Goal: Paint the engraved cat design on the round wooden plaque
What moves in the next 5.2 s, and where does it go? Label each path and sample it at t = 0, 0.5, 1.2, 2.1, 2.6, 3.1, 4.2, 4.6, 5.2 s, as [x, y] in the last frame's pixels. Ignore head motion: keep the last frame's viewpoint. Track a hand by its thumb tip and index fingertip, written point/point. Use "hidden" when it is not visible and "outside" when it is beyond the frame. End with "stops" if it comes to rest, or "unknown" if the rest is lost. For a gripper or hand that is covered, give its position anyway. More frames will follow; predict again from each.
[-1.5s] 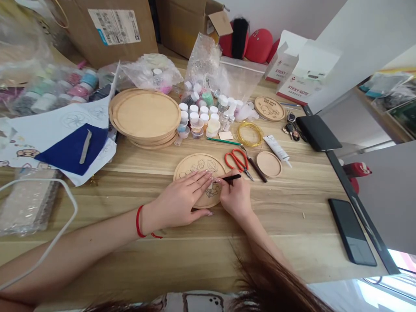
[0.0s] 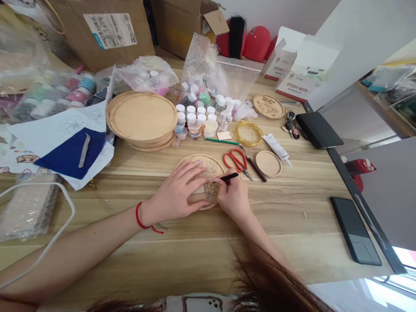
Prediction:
left hand: [208, 203]/[212, 181] [195, 217]/[214, 182] [202, 220]/[212, 181] [198, 217]/[211, 181] stops

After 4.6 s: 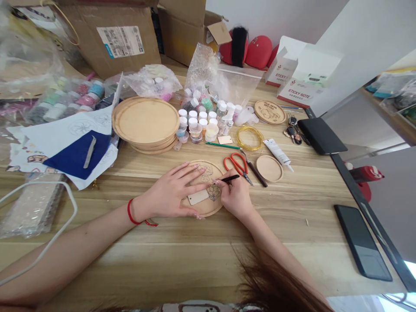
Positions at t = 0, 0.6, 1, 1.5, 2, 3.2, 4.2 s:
slim black pen-like tool: [229, 179] [228, 179] [228, 180] [229, 180] [228, 180] [234, 195] [226, 170]
left hand: [200, 220]/[211, 184] [199, 218]/[211, 184] [199, 218]/[212, 184] [199, 217]/[211, 185] [200, 217]/[211, 184] [203, 192]/[205, 205] [203, 227]/[211, 173]
right hand: [221, 180]/[220, 183] [220, 181]/[219, 184] [220, 181]/[219, 184] [220, 182]/[218, 183] [220, 182]/[219, 184] [215, 193]/[220, 198] [218, 177]/[219, 178]

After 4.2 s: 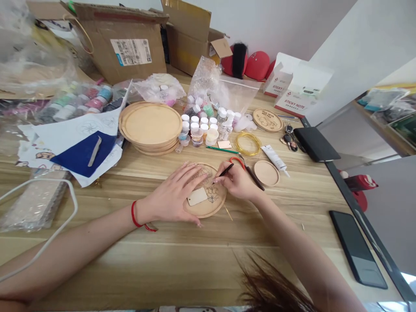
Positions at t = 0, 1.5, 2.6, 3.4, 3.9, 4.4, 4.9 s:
slim black pen-like tool: [224, 172] [225, 171] [225, 202] [231, 185] [226, 177] [232, 170] [241, 174]
small rectangular wooden tag: [197, 197] [191, 193] [192, 185] [191, 176] [194, 174] [197, 171] [200, 155]
left hand: [201, 227]/[210, 175] [191, 208]/[203, 192] [194, 195]/[197, 181] [196, 183]/[192, 173] [198, 180]/[195, 171] [202, 175]/[198, 167] [201, 216]/[191, 165]
right hand: [217, 179]/[218, 180] [215, 177]/[216, 178] [221, 206]/[227, 213] [225, 190]/[230, 197] [221, 180]/[223, 184] [224, 170]/[224, 173] [234, 174]/[236, 186]

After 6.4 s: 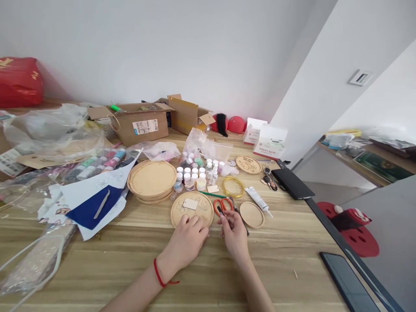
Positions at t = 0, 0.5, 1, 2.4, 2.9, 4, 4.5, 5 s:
slim black pen-like tool: [224, 217] [239, 210] [242, 207] [233, 212] [233, 212] [229, 214] stops
left hand: [207, 233]/[205, 236] [219, 189]/[217, 199] [208, 196]/[208, 196] [183, 212]/[185, 210] [180, 204]/[183, 202] [181, 207]/[185, 205] stops
right hand: [223, 214]/[224, 214] [238, 207]/[238, 208] [241, 207]/[241, 208] [232, 216]/[229, 209] [233, 213]/[233, 212] [252, 177]/[246, 171] unknown

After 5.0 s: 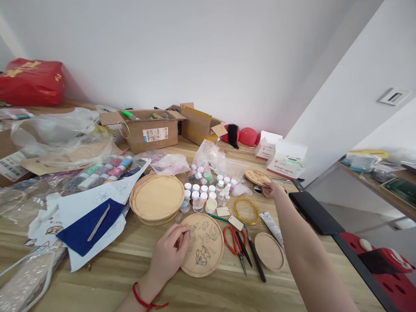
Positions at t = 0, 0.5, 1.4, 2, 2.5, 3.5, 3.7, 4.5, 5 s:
round wooden plaque with floral outlines: [201, 244] [201, 244] [201, 244] [201, 244] [200, 246] hidden hidden [204, 289] [204, 289]
round wooden plaque with cat and lettering: [259, 179] [262, 183] [204, 271] [171, 295] outside [191, 256] [194, 256] [196, 256] [196, 248]
left hand: [187, 234]/[191, 232] [188, 235]/[192, 227] [170, 258]/[176, 254] [140, 282]/[147, 271] [139, 308]/[147, 304] [164, 244]/[170, 243] [165, 243]/[172, 242] [168, 248]/[174, 244] [167, 251]/[173, 247]
right hand: [262, 175]/[262, 175] [268, 193]/[270, 194] [236, 269]/[228, 273] [211, 269]/[209, 268] [215, 268]/[211, 266] [225, 243]/[228, 229] [225, 235]/[226, 227] [215, 228]/[221, 236] [222, 236]/[221, 238]

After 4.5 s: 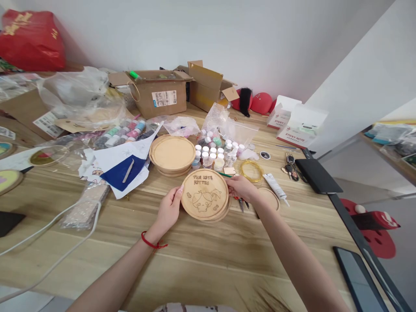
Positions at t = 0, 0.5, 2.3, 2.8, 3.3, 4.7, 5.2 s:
round wooden plaque with floral outlines: [209, 216] [209, 216] hidden hidden [301, 210] stops
round wooden plaque with cat and lettering: [205, 194] [205, 189] [204, 204] [206, 202] [205, 199] stops
slim black pen-like tool: [243, 195] [243, 195] [243, 195] [243, 195] [243, 195] [231, 184] [235, 195]
left hand: [183, 189]/[187, 189] [182, 191]/[186, 191] [184, 195]/[186, 199] [187, 194]/[184, 202] [187, 186]/[181, 197] [189, 196]/[191, 194] [204, 225]/[214, 207]

